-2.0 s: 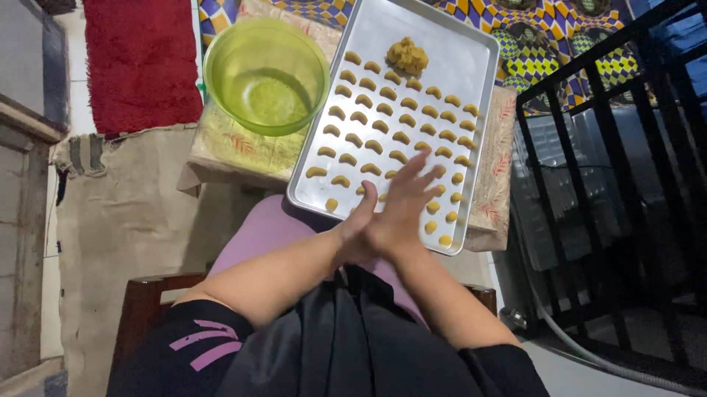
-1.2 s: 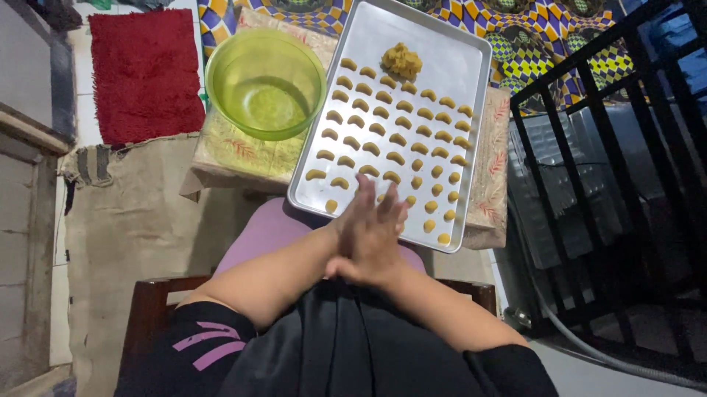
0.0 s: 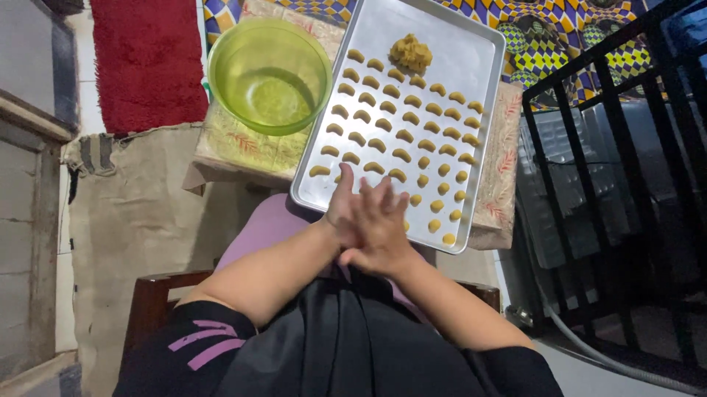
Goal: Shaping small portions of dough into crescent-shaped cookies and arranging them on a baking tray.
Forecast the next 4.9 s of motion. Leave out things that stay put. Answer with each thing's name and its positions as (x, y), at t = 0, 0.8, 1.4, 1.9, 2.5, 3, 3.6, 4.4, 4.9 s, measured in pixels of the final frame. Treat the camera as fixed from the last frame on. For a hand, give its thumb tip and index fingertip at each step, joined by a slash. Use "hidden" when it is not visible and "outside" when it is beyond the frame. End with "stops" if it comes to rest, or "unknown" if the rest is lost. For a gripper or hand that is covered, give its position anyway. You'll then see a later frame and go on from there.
left hand: (345, 166)/(404, 183) (348, 168)/(400, 175) (356, 172)/(408, 188) (351, 161)/(412, 184) (352, 188)/(395, 187) (346, 169)/(395, 175) (358, 174)/(402, 177) (360, 167)/(408, 176) (344, 173)/(396, 178)
right hand: (347, 251)/(360, 185) (349, 228)/(394, 172) (352, 224)/(387, 172) (358, 216)/(398, 153) (340, 235)/(378, 170) (347, 250)/(369, 182) (357, 224)/(406, 159) (345, 233)/(388, 176) (355, 249)/(389, 173)

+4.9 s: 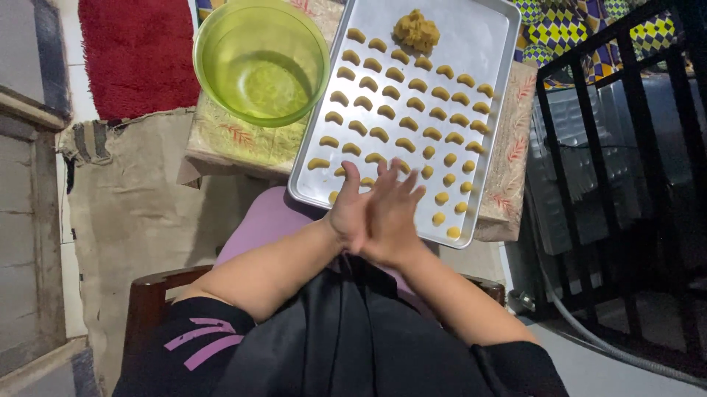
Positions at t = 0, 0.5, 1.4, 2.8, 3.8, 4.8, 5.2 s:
small yellow dough piece: hidden hidden hidden (382, 211) (374, 204) (357, 179) (316, 185)
left hand: (345, 164)/(400, 169) (352, 162)/(406, 162) (356, 156)/(408, 160) (346, 165)/(403, 155) (331, 160)/(386, 161) (321, 161)/(319, 139) (308, 167)/(308, 148)
right hand: (356, 246)/(393, 167) (382, 207)/(425, 146) (349, 224)/(396, 164) (365, 194)/(425, 150) (369, 220)/(380, 197) (360, 183)/(362, 173) (316, 189)/(320, 182)

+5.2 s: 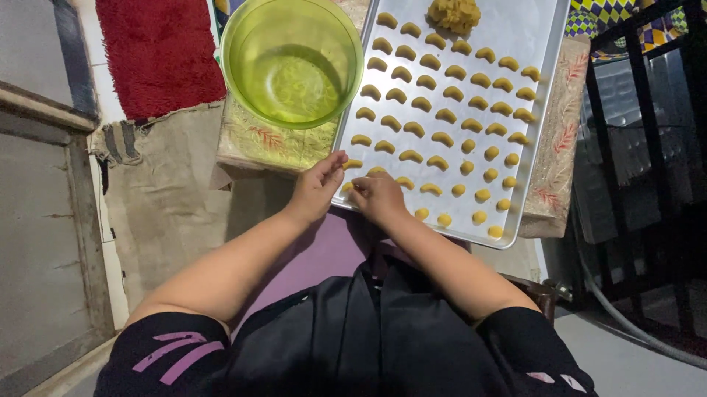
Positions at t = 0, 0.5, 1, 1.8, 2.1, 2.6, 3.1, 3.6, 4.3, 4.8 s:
left hand: (342, 171)/(341, 151) (336, 174)/(337, 152) (337, 177)/(338, 152) (369, 161)/(392, 170) (380, 153)/(433, 166) (373, 166)/(439, 174) (391, 162)/(460, 177) (376, 177)/(433, 175) (373, 168)/(453, 177) (377, 173)/(446, 179)
right hand: (349, 192)/(353, 184) (367, 173)/(365, 160) (355, 174)/(356, 169) (374, 206)/(377, 188) (376, 228)/(391, 164) (387, 221)/(428, 163) (389, 222)/(441, 170) (377, 267)/(415, 193) (371, 272)/(407, 196) (416, 201)/(457, 153)

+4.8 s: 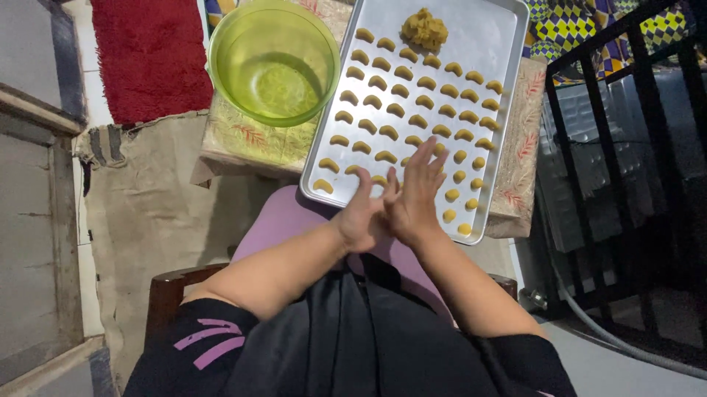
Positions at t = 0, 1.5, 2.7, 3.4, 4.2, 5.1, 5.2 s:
left hand: (348, 162)/(411, 170) (360, 134)/(433, 159) (350, 213)/(392, 155) (378, 148)/(434, 167) (375, 135)/(430, 146) (368, 152)/(417, 163) (356, 146)/(431, 160)
right hand: (386, 192)/(421, 146) (388, 192)/(411, 134) (364, 219)/(393, 147) (377, 177)/(416, 132) (362, 208)/(406, 143) (347, 253)/(379, 169) (378, 202)/(412, 147)

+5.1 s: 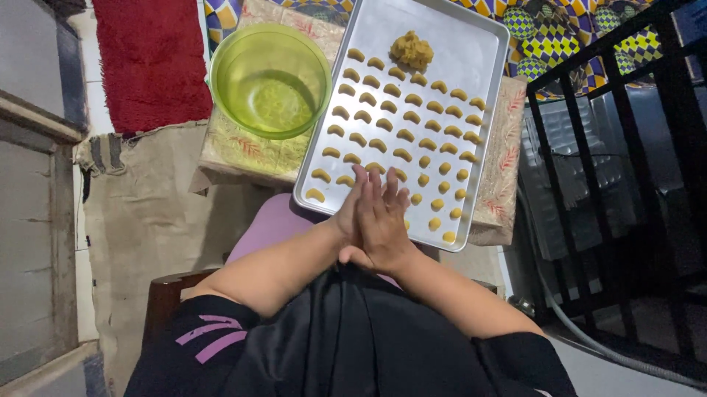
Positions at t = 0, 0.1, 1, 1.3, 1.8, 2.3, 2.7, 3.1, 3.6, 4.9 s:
left hand: (356, 167)/(402, 177) (346, 161)/(414, 175) (345, 164)/(409, 180) (343, 186)/(403, 172) (356, 163)/(410, 166) (346, 170)/(406, 181) (348, 169)/(406, 183) (353, 172)/(410, 186) (364, 171)/(427, 194) (421, 155)/(460, 180)
right hand: (335, 260)/(366, 182) (365, 213)/(397, 163) (353, 223)/(371, 163) (366, 209)/(400, 153) (353, 224)/(401, 163) (350, 250)/(370, 185) (351, 255)/(381, 184) (354, 254)/(383, 187) (376, 212)/(414, 166) (392, 206)/(425, 159)

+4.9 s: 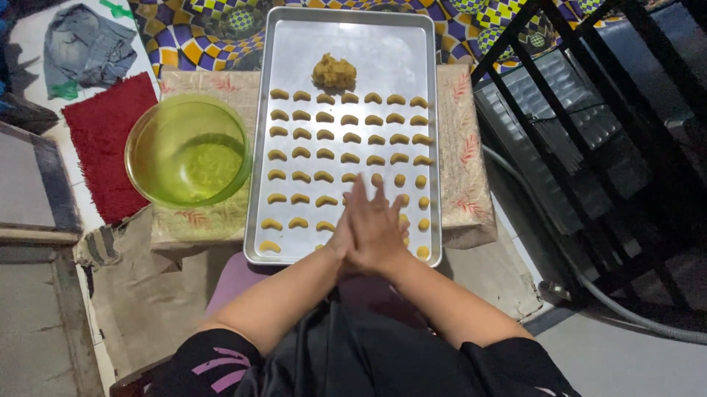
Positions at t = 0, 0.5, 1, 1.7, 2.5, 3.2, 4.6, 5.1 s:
small yellow dough piece: hidden hidden hidden hidden hidden hidden (350, 246) (334, 233)
left hand: (344, 183)/(400, 195) (320, 188)/(386, 192) (312, 190)/(375, 186) (315, 200)/(365, 192) (303, 200)/(350, 202) (316, 209)/(352, 202) (309, 207)/(361, 197) (285, 204)/(343, 194)
right hand: (342, 239)/(360, 182) (336, 263)/(334, 200) (345, 241)/(360, 181) (331, 273)/(341, 204) (334, 272)/(346, 199) (323, 302)/(344, 211) (342, 234)/(370, 183) (339, 242)/(345, 210)

